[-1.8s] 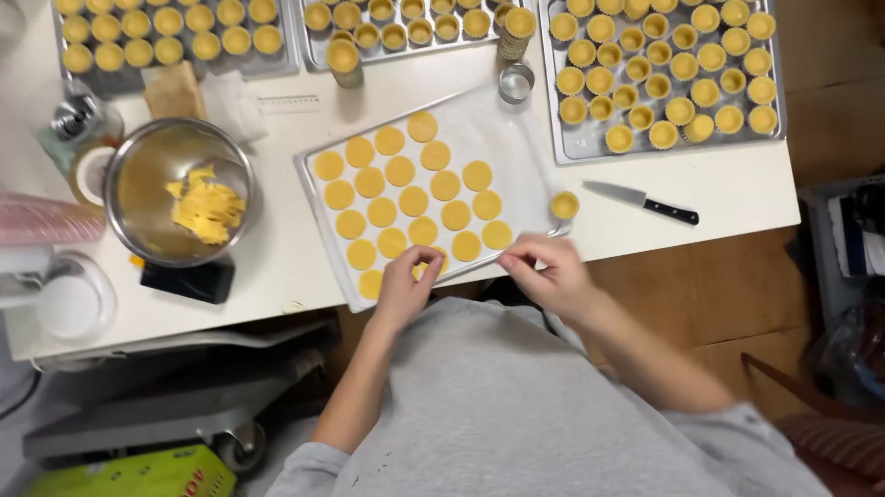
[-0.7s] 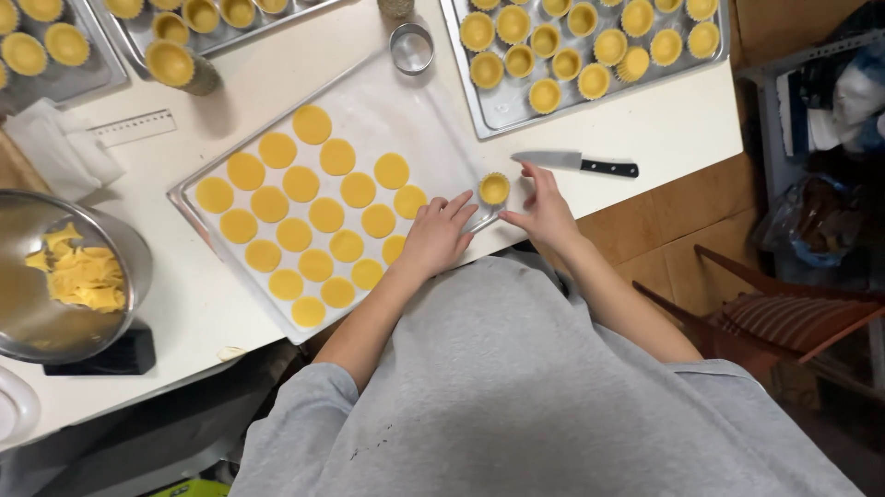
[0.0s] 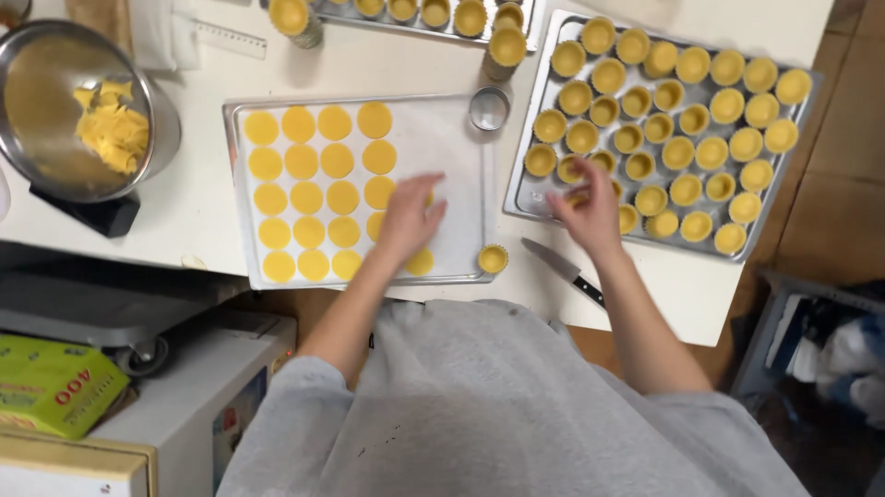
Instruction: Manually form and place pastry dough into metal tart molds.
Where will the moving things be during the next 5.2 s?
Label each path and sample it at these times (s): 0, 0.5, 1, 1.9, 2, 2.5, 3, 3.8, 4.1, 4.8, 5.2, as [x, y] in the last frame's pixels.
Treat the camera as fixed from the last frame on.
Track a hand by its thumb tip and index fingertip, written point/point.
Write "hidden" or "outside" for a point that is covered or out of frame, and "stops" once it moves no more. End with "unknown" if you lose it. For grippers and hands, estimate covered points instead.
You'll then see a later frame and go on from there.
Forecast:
stack of dough-lined tart molds: [503, 52] [500, 41] [462, 113] [342, 206] [340, 204] [343, 198] [350, 191] [367, 199] [370, 201] [352, 201] [372, 207]
metal ring cutter: [488, 109] [488, 109] [488, 109] [488, 109] [488, 109] [488, 109] [475, 105] [443, 96] stops
dough-lined fluted tart mold: hidden hidden hidden [397, 157] [394, 151] [375, 149] stops
left hand: [442, 204]/[440, 177] [419, 157]/[417, 133] [459, 148]/[447, 70] [357, 221]/[336, 180] [353, 217]/[334, 180] [353, 213]/[338, 177] [358, 208]/[343, 171] [368, 216]/[360, 168] [371, 218]/[362, 178] [365, 215]/[353, 176] [377, 223]/[368, 182]
right hand: [548, 197]/[574, 159] [487, 64]/[502, 20] [454, 119]/[465, 90] [410, 169]/[431, 140] [414, 167]/[423, 134] [434, 146]/[442, 118] [464, 131]/[495, 78] [374, 207]/[384, 188] [379, 207]/[389, 188] [404, 137]/[416, 104] [378, 217]/[386, 193]

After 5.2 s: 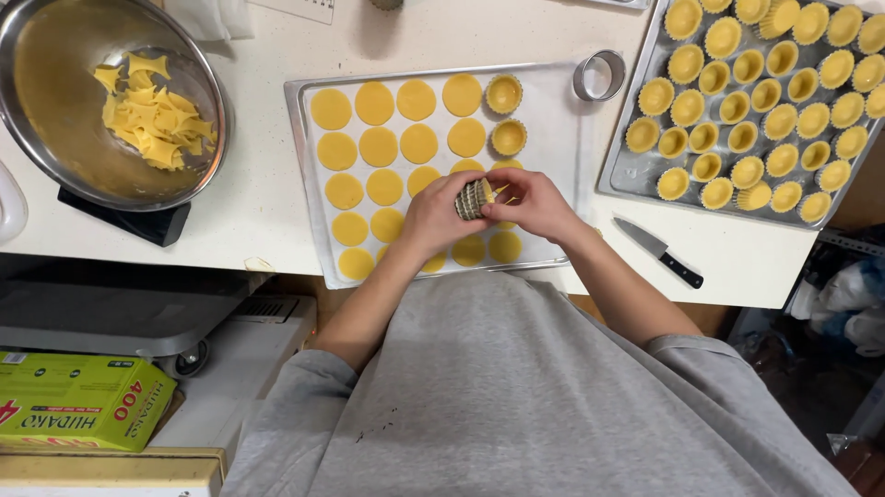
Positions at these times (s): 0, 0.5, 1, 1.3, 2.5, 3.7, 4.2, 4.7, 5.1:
stack of dough-lined tart molds: [473, 200] [459, 198] [472, 202] [486, 218] [488, 228] [472, 218] [492, 251] [483, 283] [453, 268]
dough-lined fluted tart mold: hidden [546, 108] [529, 92] stops
dough-lined fluted tart mold: hidden hidden hidden hidden hidden hidden hidden [506, 273] [537, 214]
left hand: [492, 221]/[481, 175] [484, 218]/[467, 174] [494, 225]/[481, 179] [500, 245]/[503, 195] [509, 256]/[503, 206] [495, 241]/[480, 193] [504, 277]/[506, 228] [500, 308]/[499, 264] [477, 290]/[466, 245]
right hand: [485, 213]/[484, 183] [539, 131]/[543, 85] [498, 216]/[499, 179] [493, 232]/[495, 205] [495, 229]/[494, 212] [534, 195]/[557, 156] [505, 260]/[499, 241] [510, 277]/[505, 264] [527, 229]/[543, 193]

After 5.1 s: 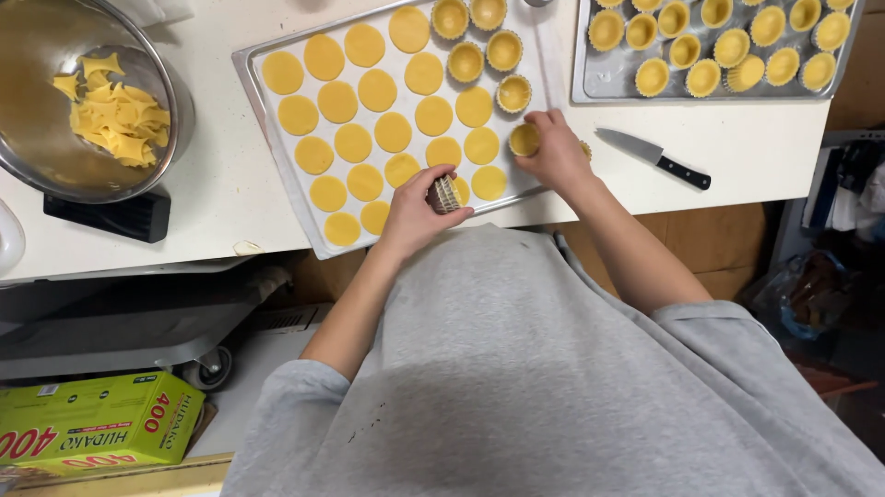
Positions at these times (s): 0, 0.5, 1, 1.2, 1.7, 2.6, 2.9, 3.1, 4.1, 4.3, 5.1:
stack of dough-lined tart molds: [442, 195] [461, 196] [505, 205] [507, 207] [491, 190] [479, 188] [478, 191] [479, 189] [467, 173] [464, 170] [461, 171]
left hand: [470, 212]/[452, 170] [486, 217]/[469, 177] [525, 230]/[524, 184] [529, 231]/[524, 189] [514, 213]/[506, 176] [501, 206]/[492, 169] [500, 209]/[492, 173] [500, 207]/[492, 173] [489, 188]/[476, 155] stops
right hand: [518, 158]/[527, 118] [525, 184]/[536, 158] [519, 212]/[512, 194] [521, 214]/[514, 199] [535, 199]/[533, 178] [524, 202]/[538, 165] [531, 178]/[550, 144] [535, 171]/[555, 140] [536, 117]/[546, 78] [530, 130]/[552, 86] [516, 142]/[554, 83]

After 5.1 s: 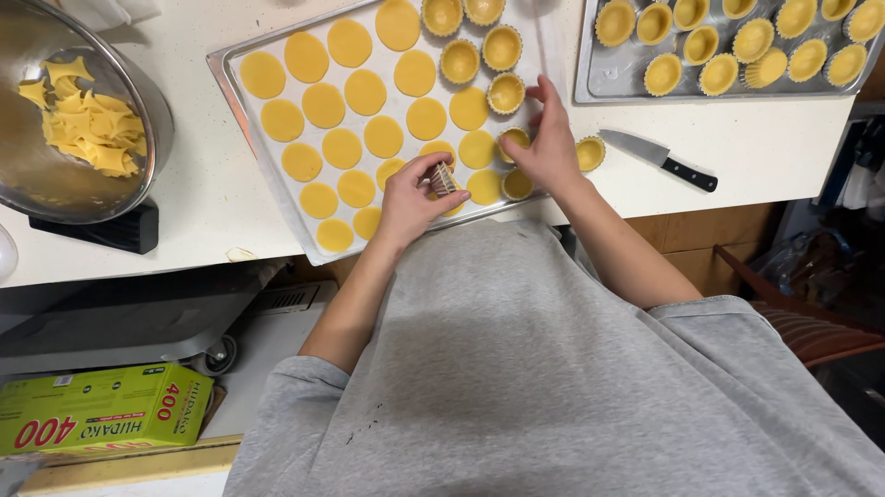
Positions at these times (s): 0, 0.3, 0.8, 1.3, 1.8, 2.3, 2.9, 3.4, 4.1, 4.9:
stack of dough-lined tart molds: [441, 179] [441, 180] [493, 221] [509, 247] hidden hidden hidden hidden hidden hidden
dough-lined fluted tart mold: [589, 153] [589, 153] [589, 153] [589, 153] [589, 153] [589, 153] [589, 153] [612, 156] [646, 163] [646, 163]
dough-lined fluted tart mold: [506, 94] [523, 98] stops
dough-lined fluted tart mold: hidden hidden hidden hidden [510, 221] [505, 212] [499, 204] [497, 205] [566, 200] [579, 109]
left hand: [466, 195]/[452, 159] [464, 196]/[450, 157] [506, 249]/[507, 198] [518, 274]/[523, 233] [521, 236]/[511, 195] [517, 228]/[507, 187] [510, 218]/[499, 180] [508, 219]/[498, 180] [540, 189]/[555, 177] [494, 160]/[496, 147]
right hand: [502, 143]/[540, 78] [507, 143]/[542, 83] [512, 218]/[496, 205] [520, 249]/[506, 232] [566, 184]/[579, 136] [566, 182]/[565, 136] [585, 189]/[598, 139] [599, 176]/[619, 131] [556, 226]/[571, 169] [571, 137]/[566, 85]

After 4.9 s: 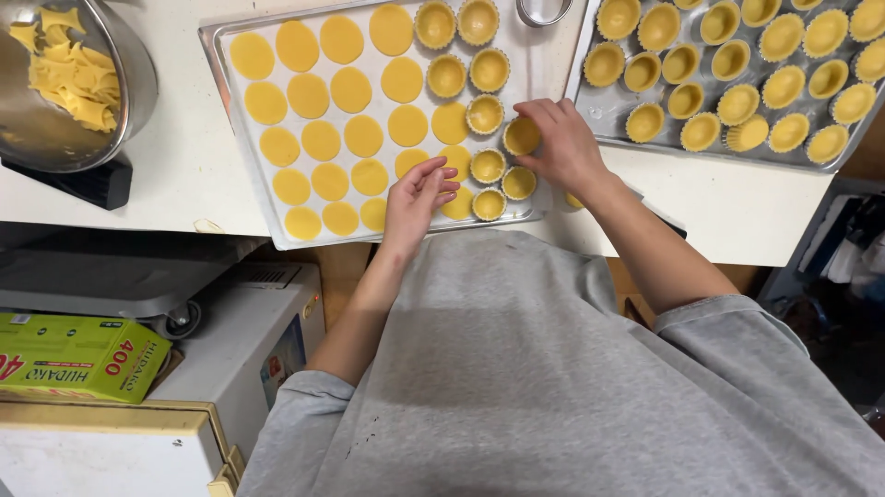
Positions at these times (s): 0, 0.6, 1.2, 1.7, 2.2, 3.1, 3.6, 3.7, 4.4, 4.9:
stack of dough-lined tart molds: hidden hidden hidden hidden outside outside [335, 32] [422, 159] [468, 252] [455, 242]
metal ring cutter: [542, 10] [542, 10] [542, 10] [542, 10] [527, 7] outside outside outside hidden hidden
dough-lined fluted tart mold: [573, 200] [586, 193] [589, 183] [601, 108] [602, 119] stops
dough-lined fluted tart mold: hidden hidden hidden hidden hidden hidden hidden hidden [494, 236] [515, 114]
left hand: [437, 173]/[446, 161] [441, 170]/[450, 161] [443, 176]/[453, 167] [436, 170]/[445, 160] [417, 157]/[426, 147] outside [322, 16]/[343, 0] [395, 137]/[431, 121] [486, 260]/[494, 234] [474, 247]/[481, 224]
right hand: [521, 162]/[517, 110] [574, 184]/[590, 152] [575, 198]/[596, 163] [584, 128]/[616, 84] [525, 42]/outside [580, 115]/[605, 75] [560, 119]/[570, 85] [520, 129]/[514, 96] [502, 265]/[481, 222] [509, 140]/[509, 91]

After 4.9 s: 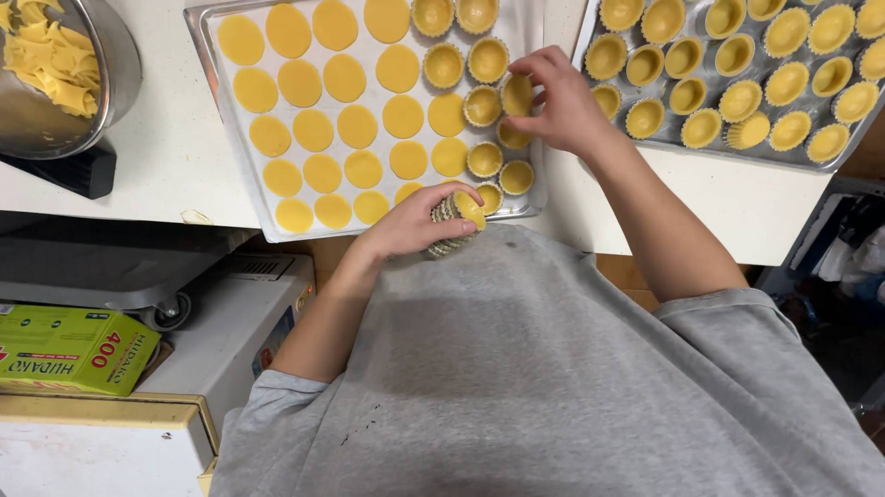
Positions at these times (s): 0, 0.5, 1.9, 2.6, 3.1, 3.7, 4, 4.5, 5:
stack of dough-lined tart molds: [455, 222] [453, 203] [451, 202] [436, 201] [426, 223] [395, 226] stops
dough-lined fluted tart mold: [517, 94] [516, 81] [518, 11] [592, 190] [585, 197] [575, 208] stops
left hand: [474, 229]/[481, 206] [466, 226]/[477, 189] [465, 225]/[473, 187] [445, 204]/[450, 169] [435, 221]/[438, 186] [405, 222]/[406, 188] stops
right hand: [510, 121]/[511, 70] [512, 111]/[515, 59] [514, 42]/outside [578, 207]/[600, 167] [548, 184]/[565, 141] [483, 173]/[478, 134] [483, 177]/[478, 136] [483, 170]/[479, 131] [500, 45]/outside

